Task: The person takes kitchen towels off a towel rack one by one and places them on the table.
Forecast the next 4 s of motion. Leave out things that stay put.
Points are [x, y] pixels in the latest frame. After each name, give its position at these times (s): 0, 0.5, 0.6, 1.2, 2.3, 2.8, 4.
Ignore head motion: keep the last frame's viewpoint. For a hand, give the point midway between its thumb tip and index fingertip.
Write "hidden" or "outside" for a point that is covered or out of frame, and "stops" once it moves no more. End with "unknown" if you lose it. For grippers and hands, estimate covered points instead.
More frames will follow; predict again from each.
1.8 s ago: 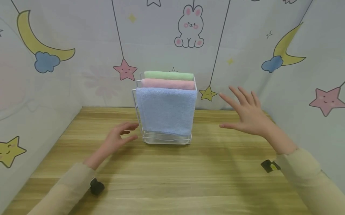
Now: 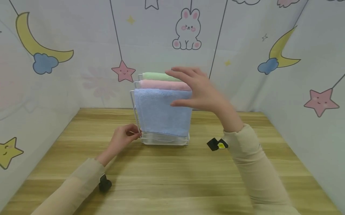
blue towel: [163, 112] [163, 112] [163, 112] [163, 112] [162, 112] [162, 112] [181, 62]
right hand: [166, 90] [157, 91] [156, 92] [157, 95] [158, 94] [159, 91] [189, 29]

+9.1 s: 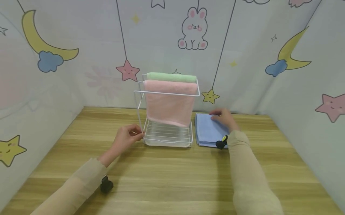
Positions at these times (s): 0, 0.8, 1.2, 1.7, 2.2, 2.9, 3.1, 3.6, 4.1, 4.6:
right hand: [207, 115] [206, 117] [206, 118] [209, 111] [204, 86] [181, 66] [175, 70] [167, 80] [167, 86] [169, 87]

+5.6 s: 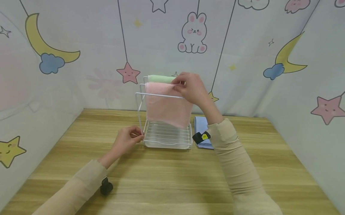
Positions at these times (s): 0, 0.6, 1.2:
pink towel: [169, 105] [169, 105] [169, 91]
right hand: [170, 87] [170, 85] [169, 68]

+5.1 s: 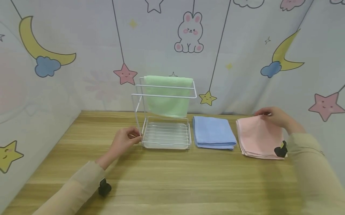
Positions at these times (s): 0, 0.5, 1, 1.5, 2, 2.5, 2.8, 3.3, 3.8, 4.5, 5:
pink towel: [261, 137] [260, 136] [255, 135] [253, 136] [254, 136] [254, 139] stops
right hand: [252, 116] [249, 115] [246, 119] [244, 122] [243, 122] [241, 125] [240, 126] [240, 125] [237, 106] [204, 72] [179, 68]

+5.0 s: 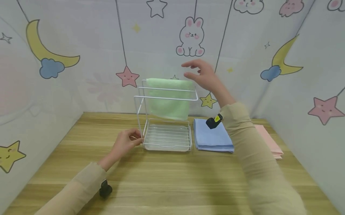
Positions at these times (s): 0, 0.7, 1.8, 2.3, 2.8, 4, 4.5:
green towel: [170, 99] [170, 99] [169, 99] [170, 99] [171, 98] [169, 89] [174, 59]
right hand: [181, 71] [166, 82] [169, 83] [170, 82] [169, 81] [169, 67] [179, 34]

